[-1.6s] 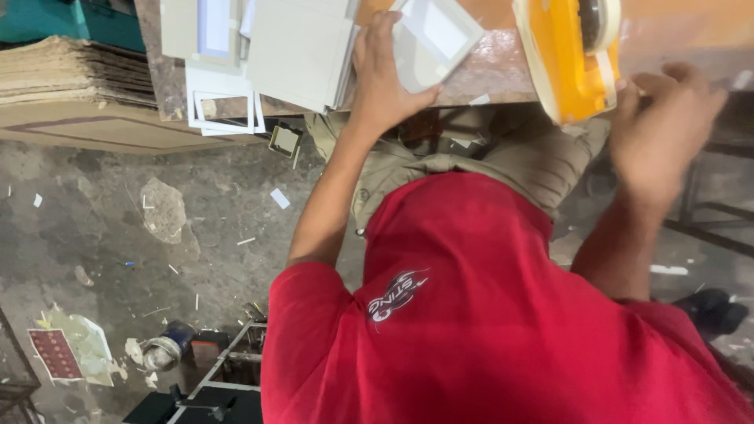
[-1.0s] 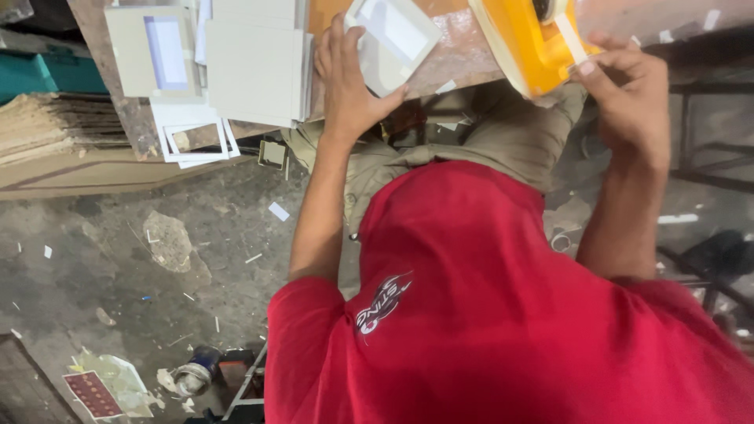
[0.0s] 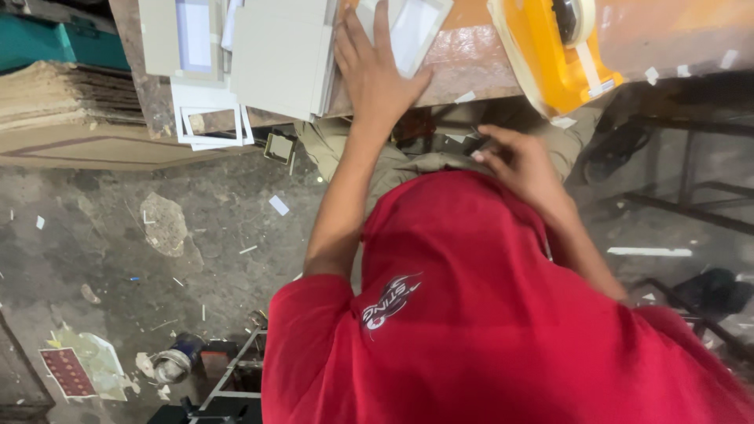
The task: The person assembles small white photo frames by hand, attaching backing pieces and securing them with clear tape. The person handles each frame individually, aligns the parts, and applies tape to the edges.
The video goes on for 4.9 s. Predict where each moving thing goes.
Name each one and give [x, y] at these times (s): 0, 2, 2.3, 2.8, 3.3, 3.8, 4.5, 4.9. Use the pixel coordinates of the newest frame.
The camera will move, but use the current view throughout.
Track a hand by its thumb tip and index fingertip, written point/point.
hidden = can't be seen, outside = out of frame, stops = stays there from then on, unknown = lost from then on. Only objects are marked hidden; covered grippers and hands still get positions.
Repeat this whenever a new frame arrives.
white card frame blank with window flap: [280, 53] [300, 39] [307, 44] [301, 54] [411, 51] [402, 55] [385, 106] [391, 125]
small piece of tape: [477, 155] [443, 141] [431, 146] [446, 131] hidden hidden [494, 47] [496, 69]
left hand: [425, 65]/[376, 3] [322, 26]/outside [326, 50]/[254, 2] [310, 45]/outside [381, 65]/[385, 43] [388, 66]/[362, 39] [368, 78]/[361, 70] [386, 97]/[381, 86]
right hand: [480, 156]/[481, 126] [446, 145]/[444, 121] [434, 149]/[431, 122] [449, 131]/[448, 103] [450, 62]/outside [456, 64]/[476, 7] [499, 48]/[503, 33] [500, 65]/[506, 55]

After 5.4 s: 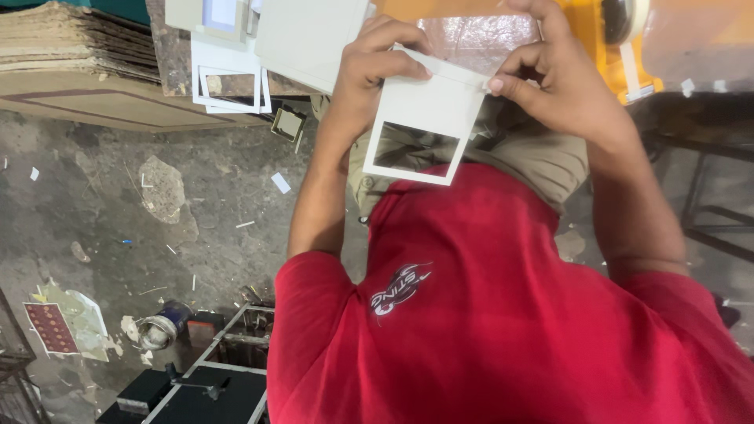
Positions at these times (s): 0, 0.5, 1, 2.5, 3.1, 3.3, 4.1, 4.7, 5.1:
white card frame blank with window flap: [428, 115] [437, 122] [439, 124] [437, 129] [440, 135] [443, 138] [437, 112] [447, 90] [440, 82]
left hand: [431, 96]/[428, 75] [443, 105]/[436, 85] [446, 108]/[438, 89] [438, 102]/[429, 88] [445, 116]/[434, 96] [449, 119]/[437, 97] [414, 78]/[410, 62] [411, 66]/[407, 54] [413, 62]/[410, 42]
right hand: [496, 86]/[519, 9] [496, 87]/[518, 14] [499, 90]/[519, 19] [498, 87]/[521, 33] [497, 88]/[518, 37] [496, 88]/[517, 39] [509, 57]/[511, 43] [472, 55]/[475, 43] [466, 54]/[464, 41]

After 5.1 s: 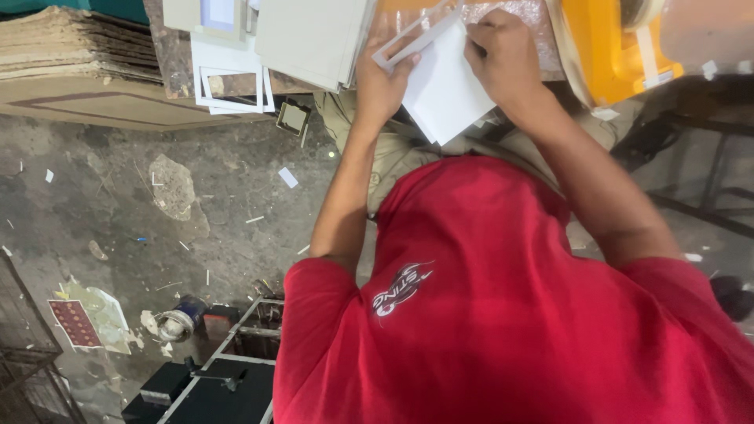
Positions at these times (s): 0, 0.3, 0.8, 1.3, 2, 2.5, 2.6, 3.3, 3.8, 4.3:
small piece of tape: hidden hidden hidden hidden hidden hidden hidden hidden [654, 85] [644, 99]
left hand: [414, 57]/[411, 36] [410, 53]/[408, 41] [410, 55]/[406, 51] [410, 57]/[406, 50] [410, 56]/[406, 51] [402, 61]/[412, 48] [401, 60]/[411, 45] [407, 50]/[415, 34] [408, 52]/[415, 36] [407, 52]/[410, 40]
right hand: [470, 46]/[468, 33] [468, 44]/[471, 28] [467, 45]/[469, 35] [461, 43]/[471, 30] [461, 46]/[463, 23] [464, 41]/[478, 34] [485, 52]/[500, 45] [661, 65]/[661, 73] [666, 94]/[680, 94] [646, 111]/[677, 108]

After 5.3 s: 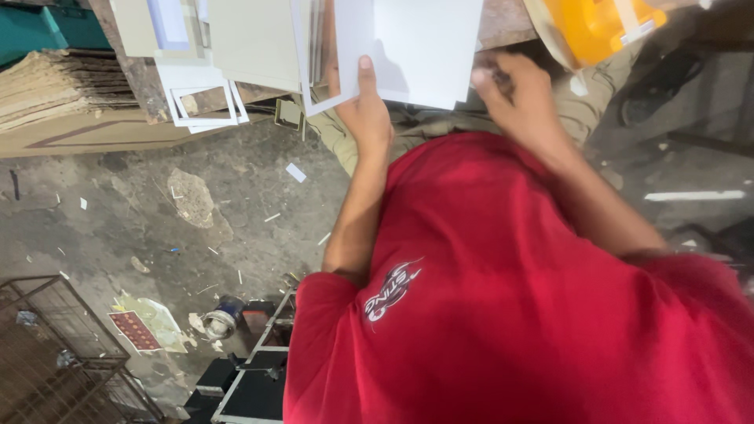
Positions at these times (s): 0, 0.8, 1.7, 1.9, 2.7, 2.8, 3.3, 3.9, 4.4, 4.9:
white card frame blank with window flap: [401, 49] [415, 28] [402, 44] [411, 43] [406, 39] [409, 41] [412, 46] [399, 30] [376, 29] [377, 27]
small piece of tape: [477, 77] hidden outside [486, 21] [465, 26] [465, 29] [467, 32] hidden hidden hidden
left hand: [366, 63]/[359, 55] [460, 102]/[462, 81] [406, 27]/[416, 11] [421, 33]/[423, 15] [427, 33]/[429, 19] [427, 33]/[430, 20] [430, 38]/[434, 28] [400, 13]/outside outside outside
right hand: [480, 75]/[488, 64] outside [522, 0]/outside [491, 14]/outside [474, 24]/outside [475, 23]/outside [472, 26]/outside outside outside outside

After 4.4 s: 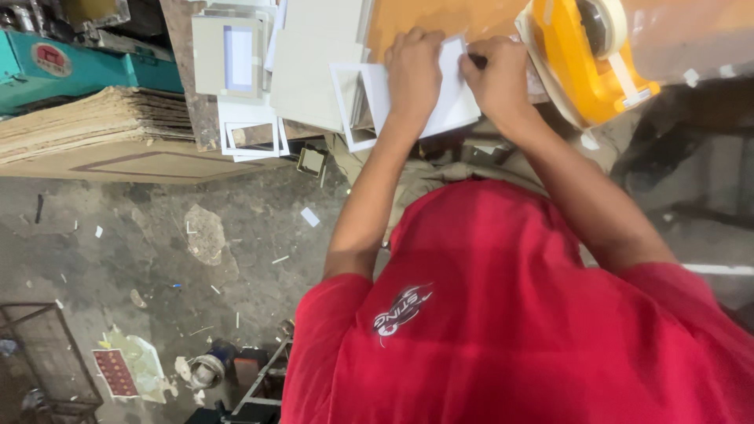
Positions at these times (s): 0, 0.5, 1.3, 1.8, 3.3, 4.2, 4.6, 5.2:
white card frame blank with window flap: [412, 94] [413, 93] [410, 92] [414, 90] [403, 94] [430, 94] [439, 149] [412, 159]
small piece of tape: hidden hidden hidden hidden [644, 120] [539, 148] [515, 124] [507, 150]
left hand: [433, 51]/[441, 36] [446, 39]/[456, 29] [456, 40]/[460, 35] [451, 47]/[458, 47] [444, 44]/[454, 25] [414, 59]/[420, 40] [446, 114]/[446, 120] [459, 138]/[453, 150]
right hand: [461, 59]/[467, 48] [460, 57]/[463, 53] [460, 54]/[466, 51] [495, 83]/[507, 62] [642, 128]/[644, 124] [540, 148]/[547, 115] [526, 127]/[549, 56] [516, 150]/[511, 91]

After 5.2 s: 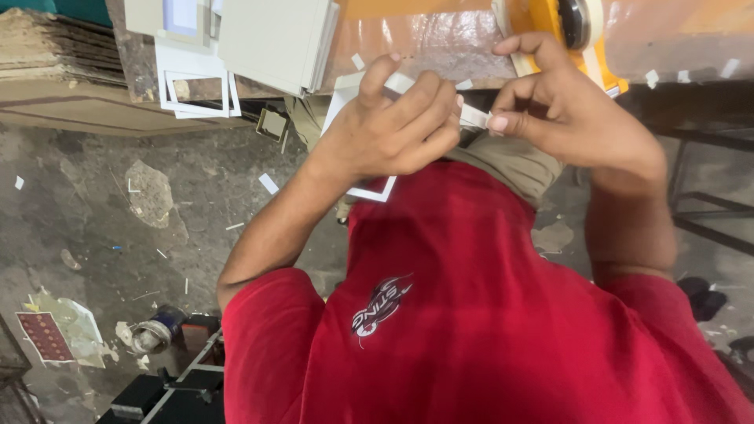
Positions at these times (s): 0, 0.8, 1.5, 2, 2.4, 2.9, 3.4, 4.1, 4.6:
white card frame blank with window flap: [383, 124] [377, 131] [378, 134] [380, 139] [421, 77] [429, 71] [429, 76] [438, 80] [433, 76]
small piece of tape: [487, 121] [482, 135] [482, 138] hidden hidden hidden hidden hidden hidden
left hand: [437, 103]/[429, 116] [433, 115]/[426, 132] [434, 122]/[427, 138] [437, 128]/[433, 135] [373, 12]/outside [409, 18]/outside [414, 20]/[421, 2] [430, 21]/[435, 7] [422, 20]/[437, 10]
right hand: [496, 122]/[498, 54] [489, 140]/[483, 78] [488, 143]/[479, 94] [488, 97]/[484, 89] [459, 22]/[462, 3] [436, 27]/[438, 12] [436, 30]/[438, 22] [441, 25]/[441, 14] [617, 75]/[624, 61]

